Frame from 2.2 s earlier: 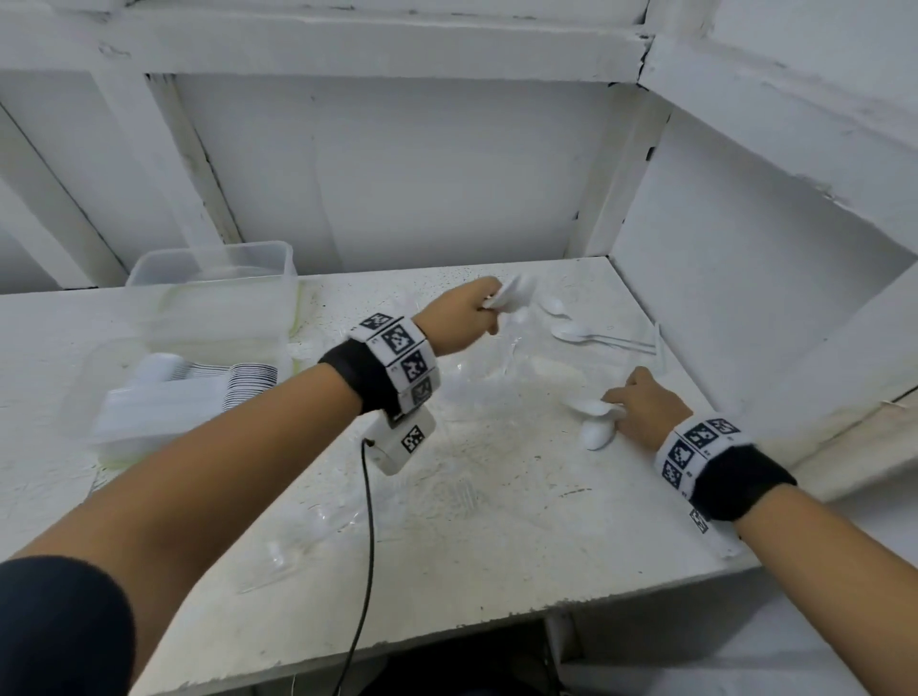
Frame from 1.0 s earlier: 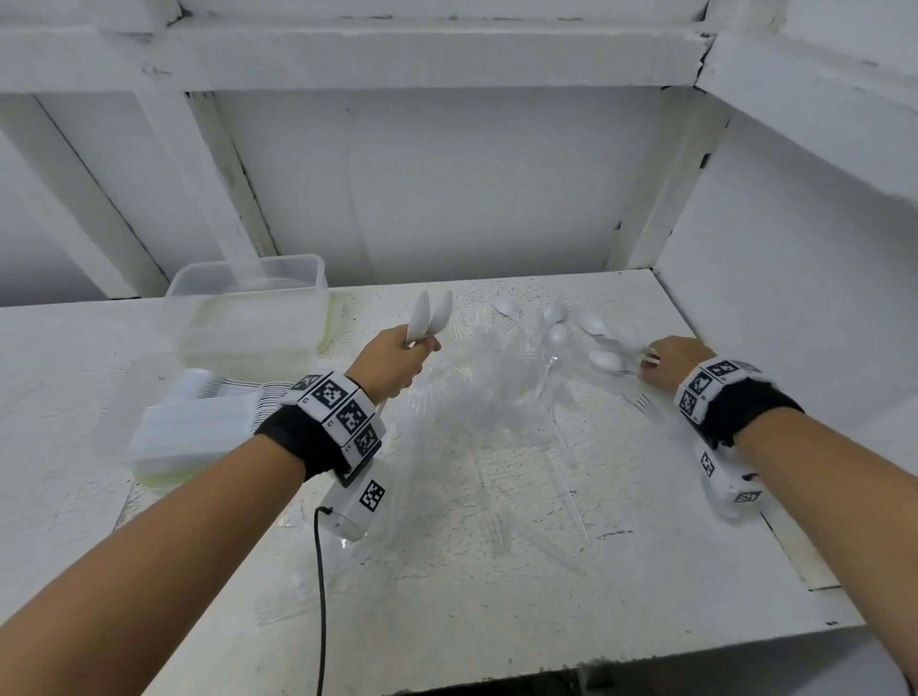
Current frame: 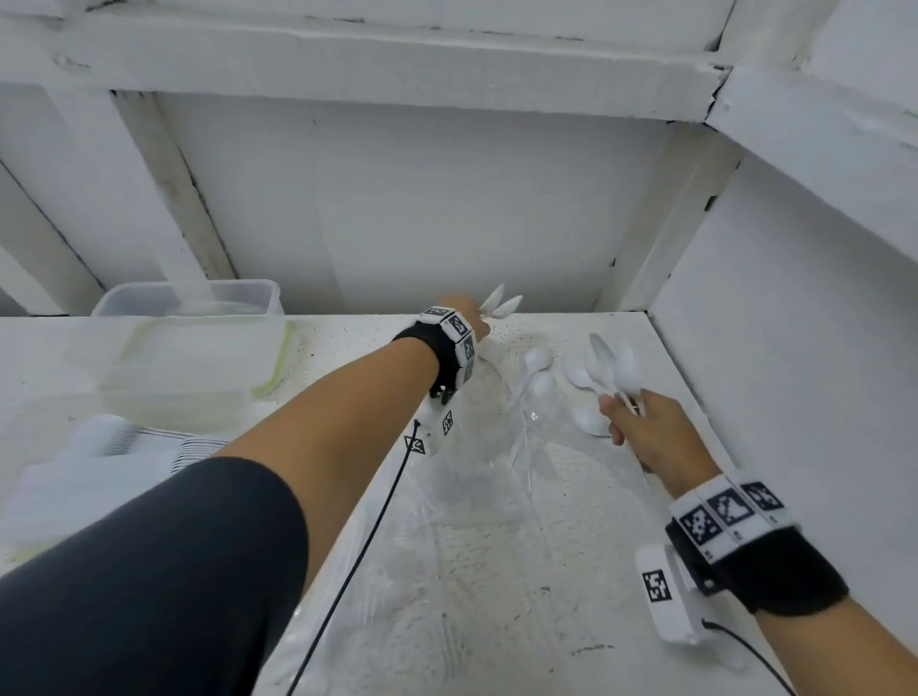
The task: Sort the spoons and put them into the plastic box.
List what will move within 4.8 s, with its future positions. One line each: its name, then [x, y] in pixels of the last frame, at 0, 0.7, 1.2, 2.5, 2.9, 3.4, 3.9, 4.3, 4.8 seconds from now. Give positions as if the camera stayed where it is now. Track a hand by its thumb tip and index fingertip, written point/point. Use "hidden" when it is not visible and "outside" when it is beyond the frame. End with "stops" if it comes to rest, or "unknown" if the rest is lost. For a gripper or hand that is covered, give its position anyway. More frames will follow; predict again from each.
bunch of white plastic spoons: [496, 304] [490, 318] [350, 273] [294, 451] [294, 468] [310, 477] [281, 490] [290, 521] [273, 491]
bunch of white plastic spoons: [615, 373] [586, 389] [508, 358] [353, 401] [373, 402] [368, 410] [331, 425] [365, 409] [329, 441]
left hand: [480, 325]/[482, 319] [470, 340]/[461, 338] [360, 285]/[362, 299] [290, 449]/[313, 447] [267, 435]/[314, 453] [315, 460]/[334, 480] [290, 470]/[293, 502] [298, 498]/[330, 533] [288, 483]/[304, 492]
right hand: [603, 393]/[610, 423] [576, 408]/[574, 433] [510, 391]/[499, 406] [319, 428]/[319, 447] [343, 431]/[335, 455] [319, 434]/[322, 434] [291, 450]/[291, 479] [333, 433]/[341, 446] [330, 470]/[331, 467]

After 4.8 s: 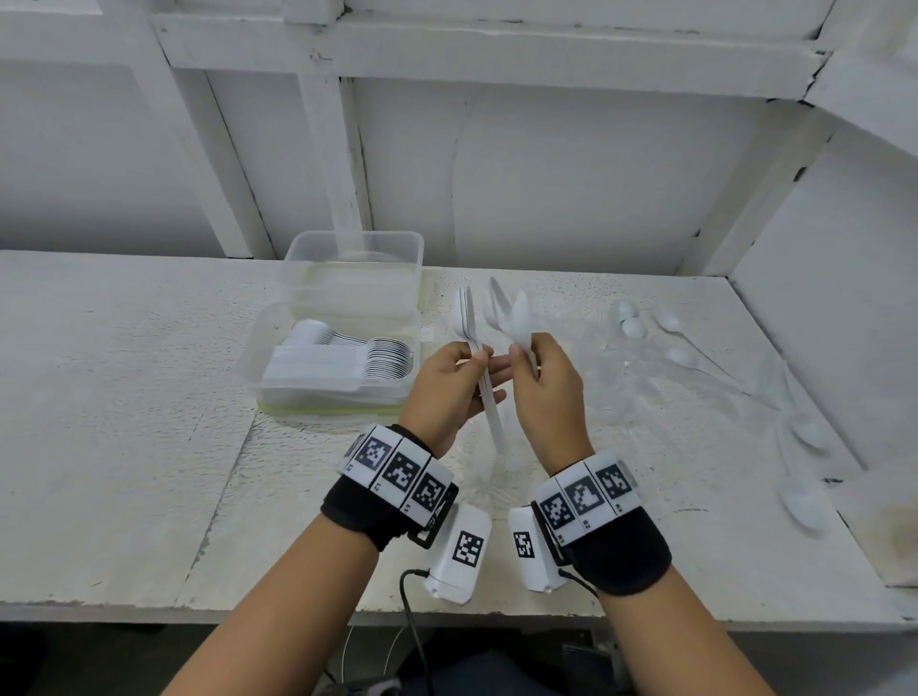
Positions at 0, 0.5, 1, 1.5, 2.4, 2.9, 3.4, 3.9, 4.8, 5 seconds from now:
bunch of white plastic spoons: [476, 352] [478, 348] [476, 336] [471, 337] [458, 343] [403, 386] [347, 282] [337, 334] hidden hidden
left hand: [487, 347]/[498, 354] [487, 356]/[502, 362] [484, 348]/[500, 352] [486, 353]/[501, 350] [454, 356]/[476, 357] [408, 393]/[407, 359] [326, 341]/[330, 337] [317, 345]/[328, 349] [262, 314]/[266, 308] [258, 300]/[260, 291]
right hand: [516, 341]/[510, 343] [503, 352]/[491, 343] [497, 339]/[499, 325] [491, 350]/[482, 326] [483, 323]/[479, 322] [420, 387]/[422, 386] [370, 292]/[373, 280] [356, 334]/[357, 329] [358, 330]/[353, 334] [362, 319]/[356, 321]

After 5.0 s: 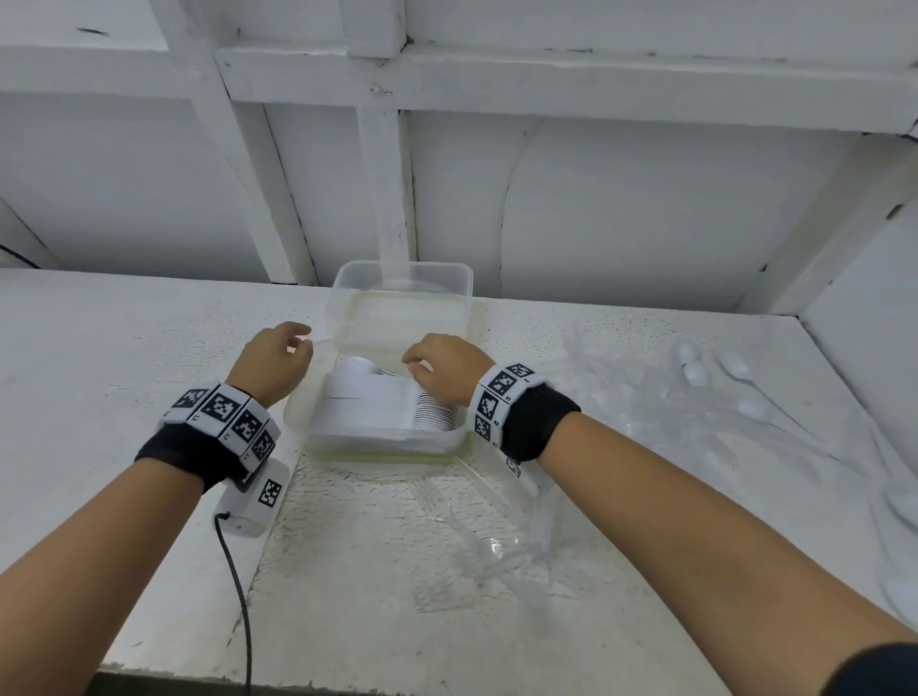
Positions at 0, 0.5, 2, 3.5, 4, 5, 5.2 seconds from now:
bunch of white plastic spoons: [693, 366] hidden [698, 367] [718, 377] [724, 325] [685, 373] [677, 370]
bunch of white plastic spoons: hidden hidden [767, 368] [875, 359] outside [778, 453] [801, 441]
left hand: [306, 340]/[308, 328] [576, 286]/[582, 281] [674, 386]/[678, 361] [696, 405]/[681, 398] [713, 345]/[706, 348] [670, 381]/[658, 394] [673, 385]/[656, 397]
right hand: [411, 362]/[404, 362] [666, 332]/[653, 339] [772, 389]/[772, 396] [833, 378]/[858, 389] outside [752, 464]/[749, 488] [791, 459]/[777, 470]

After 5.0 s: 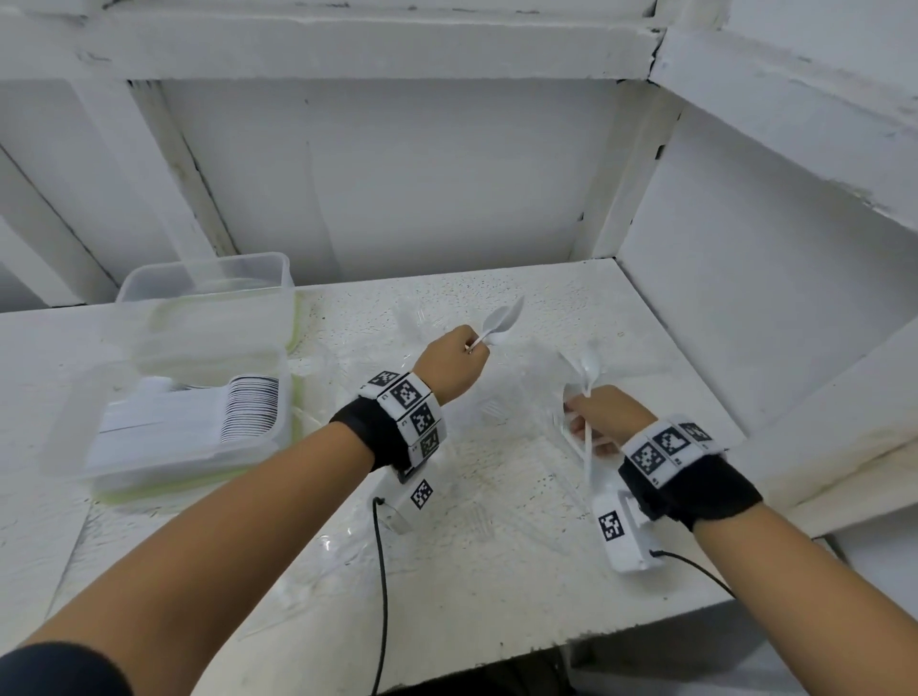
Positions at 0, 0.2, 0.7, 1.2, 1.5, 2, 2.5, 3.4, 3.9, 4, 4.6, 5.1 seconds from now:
bunch of white plastic spoons: [493, 327] [484, 326] [526, 380] [611, 476] [624, 455] [460, 312] [387, 387] [374, 412] [367, 432] [365, 431] [369, 430] [357, 408]
bunch of white plastic spoons: [585, 385] [603, 370] [572, 386] [595, 305] [610, 291] [573, 273] [452, 343] [432, 344] [417, 340] [418, 340] [419, 341] [429, 337]
left hand: [483, 337]/[475, 352] [483, 342]/[472, 355] [513, 392]/[516, 396] [590, 448]/[593, 445] [601, 437]/[594, 435] [483, 335]/[478, 348] [387, 392]/[405, 418] [376, 413]/[388, 437] [374, 420]/[391, 446] [372, 417]/[391, 439] [373, 420]/[395, 425] [351, 412]/[378, 419]
right hand: [568, 399]/[567, 422] [597, 387]/[591, 400] [581, 390]/[593, 398] [593, 320]/[612, 341] [610, 308]/[614, 334] [549, 285]/[542, 297] [419, 352]/[422, 378] [404, 349]/[402, 387] [393, 363]/[402, 377] [388, 358]/[395, 363] [397, 358]/[398, 365] [404, 351]/[412, 345]

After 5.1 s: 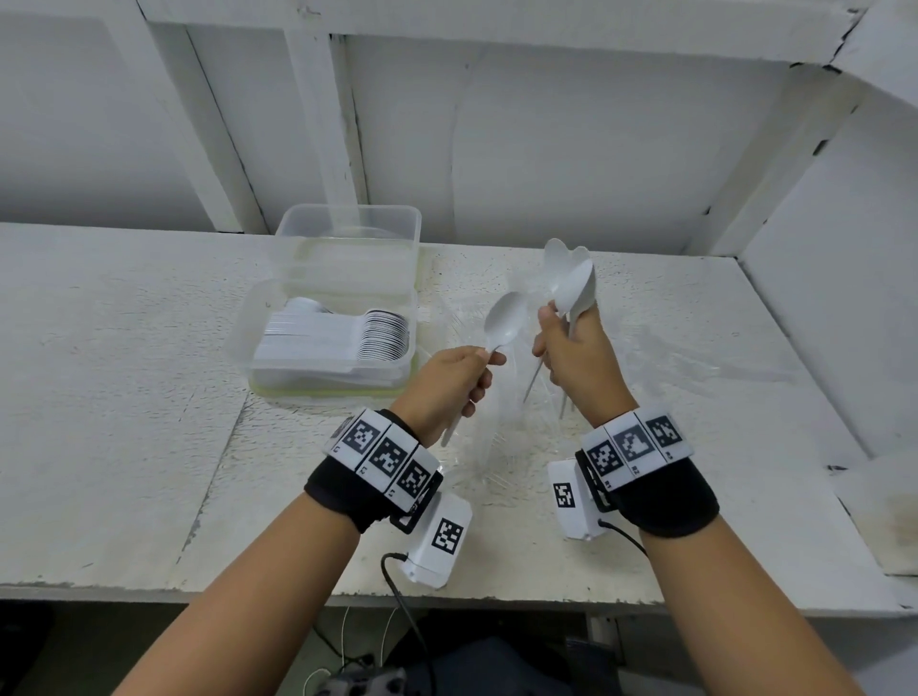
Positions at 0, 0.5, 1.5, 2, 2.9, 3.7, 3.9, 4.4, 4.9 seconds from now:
bunch of white plastic spoons: [489, 349] [475, 343] [475, 351] [460, 354] [480, 352] [466, 354] [459, 356] [428, 381] [395, 265]
bunch of white plastic spoons: [567, 294] [552, 330] [520, 338] [526, 323] hidden hidden hidden hidden hidden
left hand: [483, 352]/[507, 362] [480, 348]/[491, 347] [484, 361]/[493, 377] [465, 354]/[481, 347] [489, 357]/[503, 374] [484, 357]/[487, 375] [468, 355]/[483, 360] [430, 392]/[428, 358] [311, 301]/[317, 293]
right hand: [542, 303]/[546, 300] [521, 335]/[515, 339] [495, 342]/[477, 349] [502, 334]/[510, 327] [492, 337]/[487, 358] [481, 340]/[478, 344] [475, 348]/[466, 338] [438, 397]/[434, 381] [416, 283]/[418, 271]

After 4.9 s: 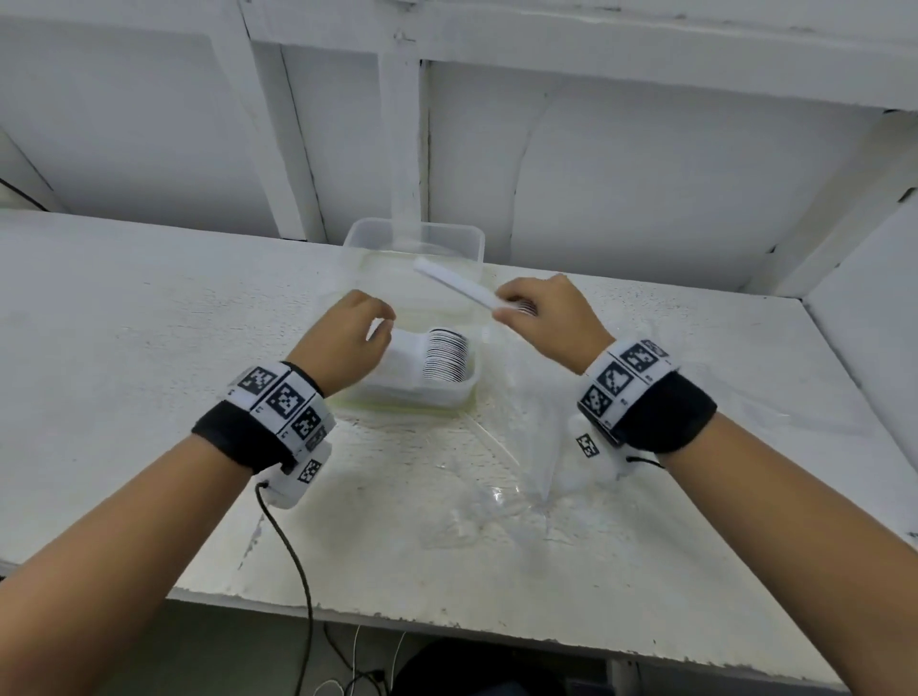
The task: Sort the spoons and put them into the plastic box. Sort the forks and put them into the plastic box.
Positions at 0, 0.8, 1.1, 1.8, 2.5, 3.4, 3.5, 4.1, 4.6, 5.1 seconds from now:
bunch of white plastic spoons: [470, 288] [398, 311] [391, 313] hidden hidden hidden hidden hidden hidden hidden
clear plastic fork: [470, 525] [470, 525] [470, 525] [470, 525] [470, 525] [470, 525] [476, 513] [391, 480] [387, 391] [374, 395]
left hand: [386, 318]/[390, 310] [390, 328]/[384, 351] [345, 299]/[351, 308] [321, 301]/[321, 295] [327, 297]/[323, 284] [482, 519]/[449, 476] [468, 527]/[442, 499] [412, 489]/[411, 492] [392, 380]/[385, 394] [379, 388]/[397, 375]
right hand: [491, 308]/[491, 295] [418, 316]/[425, 311] [421, 320]/[414, 310] [411, 318]/[413, 326] [477, 298]/[476, 315] [569, 476]/[551, 467] [551, 476]/[534, 467] [446, 485]/[492, 489] [521, 423]/[504, 426] [495, 470]/[491, 444]

